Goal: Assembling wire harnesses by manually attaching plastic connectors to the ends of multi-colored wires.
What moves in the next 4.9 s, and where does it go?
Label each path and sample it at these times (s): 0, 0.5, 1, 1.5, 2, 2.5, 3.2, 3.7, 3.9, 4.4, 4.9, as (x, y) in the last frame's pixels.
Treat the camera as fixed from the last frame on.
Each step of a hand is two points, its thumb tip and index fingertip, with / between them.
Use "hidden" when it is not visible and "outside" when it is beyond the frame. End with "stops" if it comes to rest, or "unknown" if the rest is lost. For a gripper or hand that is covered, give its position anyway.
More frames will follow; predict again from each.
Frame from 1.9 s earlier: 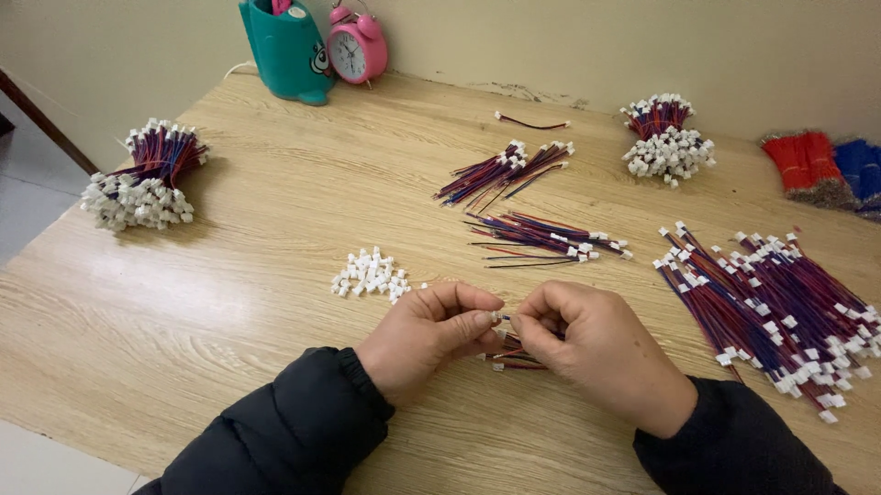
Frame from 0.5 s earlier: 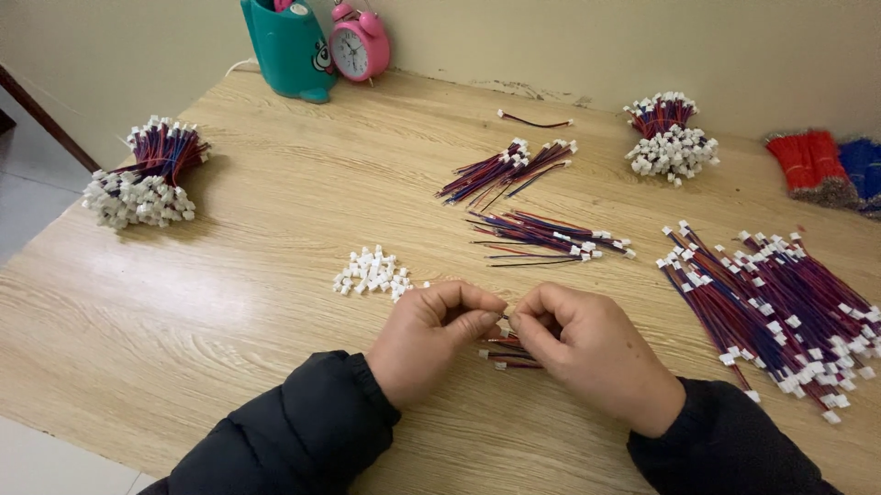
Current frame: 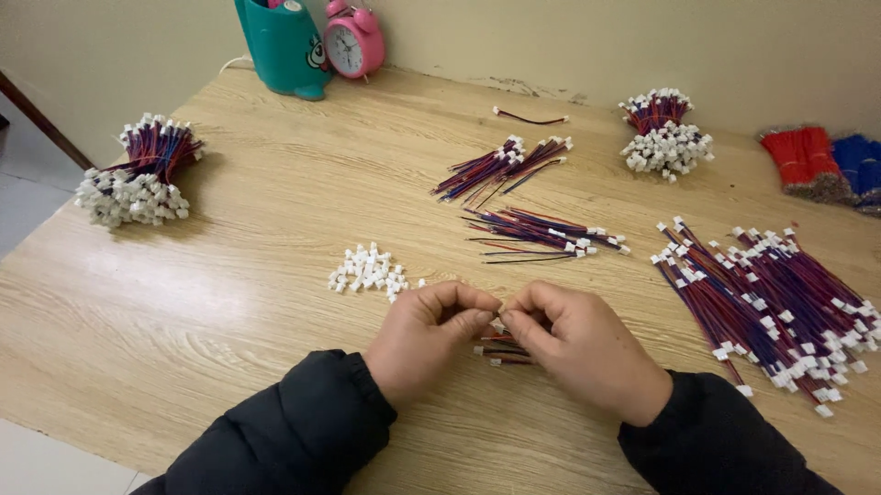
red, blue and black wire harness: (509, 315) (509, 314) (508, 317) (514, 309) (512, 306) (514, 307) (510, 309) (541, 343) stops
small white plastic connector: (494, 313) (494, 310) (493, 311) (483, 296) (484, 302) (486, 303) (490, 304) (502, 326) stops
left hand: (490, 315)/(493, 310) (490, 309)/(493, 308) (493, 312)/(493, 319) (477, 297)/(478, 299) (475, 300)/(474, 282) (476, 301)/(477, 283) (482, 306)/(485, 283) (498, 319)/(503, 316) (492, 315)/(503, 309) (490, 318)/(500, 309) (490, 316)/(497, 303)
right hand: (509, 318)/(514, 332) (511, 317)/(507, 327) (508, 317)/(513, 329) (497, 321)/(493, 323) (515, 307)/(517, 313) (516, 311)/(521, 316) (509, 311)/(509, 315) (593, 258)/(591, 257) (588, 262)/(588, 254) (587, 270)/(587, 252) (578, 285)/(589, 284)

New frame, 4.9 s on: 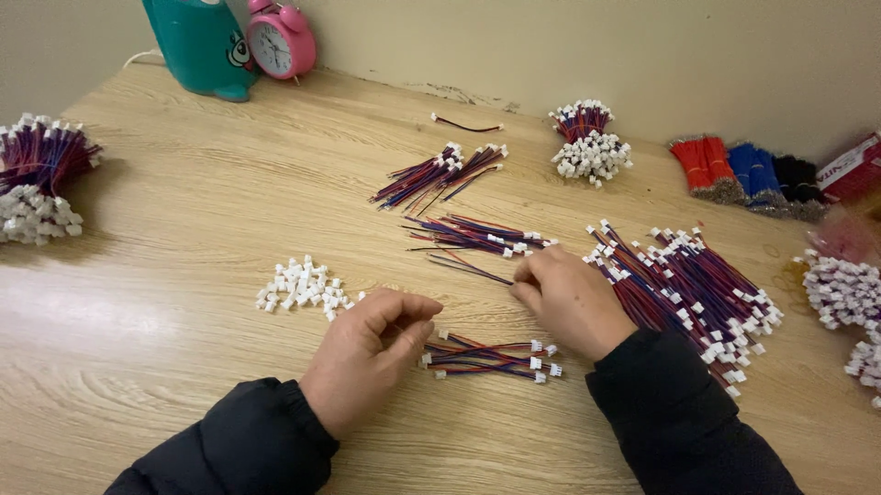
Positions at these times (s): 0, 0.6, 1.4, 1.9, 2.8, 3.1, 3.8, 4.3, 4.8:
red, blue and black wire harness: (479, 271) (458, 331) (471, 310) (452, 316) (452, 308) (444, 319) stops
left hand: (430, 327)/(436, 312) (456, 339)/(460, 319) (424, 321)/(429, 336) (436, 323)/(443, 318) (428, 308)/(427, 321) (422, 317)/(424, 325) (346, 281)/(334, 288) (361, 283)/(355, 305) (421, 315)/(429, 307)
right hand: (515, 289)/(525, 288) (460, 337)/(464, 329) (502, 292)/(498, 269) (452, 325)/(456, 332) (458, 311)/(456, 319) (450, 324)/(441, 320) (456, 320)/(460, 334) (453, 323)/(458, 336) (454, 326)/(454, 339)

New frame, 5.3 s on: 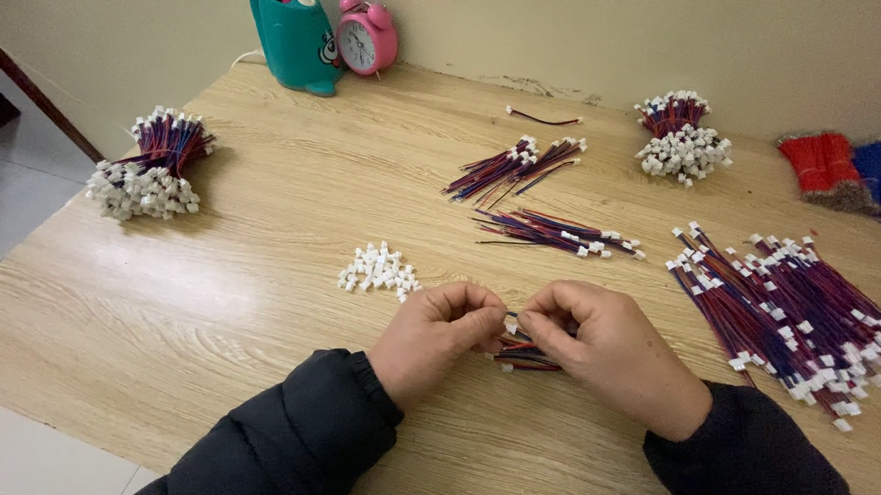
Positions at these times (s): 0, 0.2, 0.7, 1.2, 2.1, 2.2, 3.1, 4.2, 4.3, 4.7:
left hand: (501, 315)/(500, 322) (503, 316)/(503, 324) (503, 310)/(503, 315) (504, 308)/(499, 322) (490, 303)/(496, 297) (492, 304)/(498, 297) (498, 313)/(502, 303) (503, 314)/(503, 310) stops

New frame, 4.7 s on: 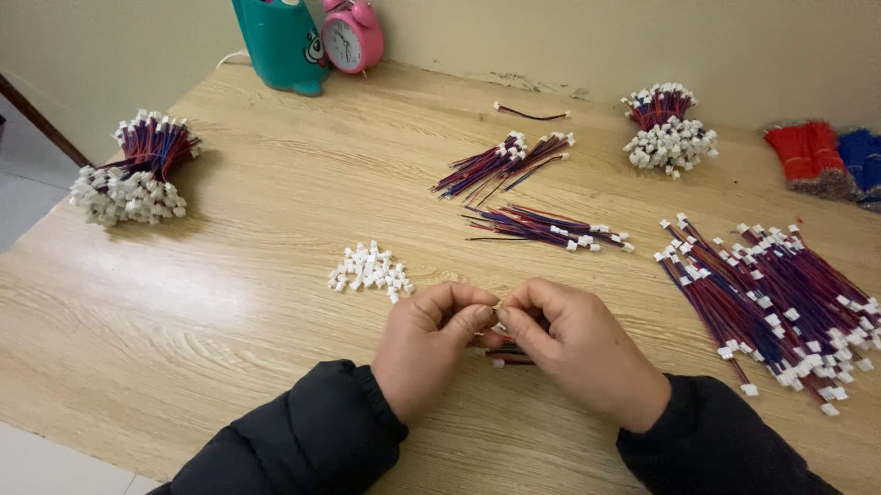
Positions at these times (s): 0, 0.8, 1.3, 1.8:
right hand: (502, 312)/(512, 332) (505, 309)/(512, 308) stops

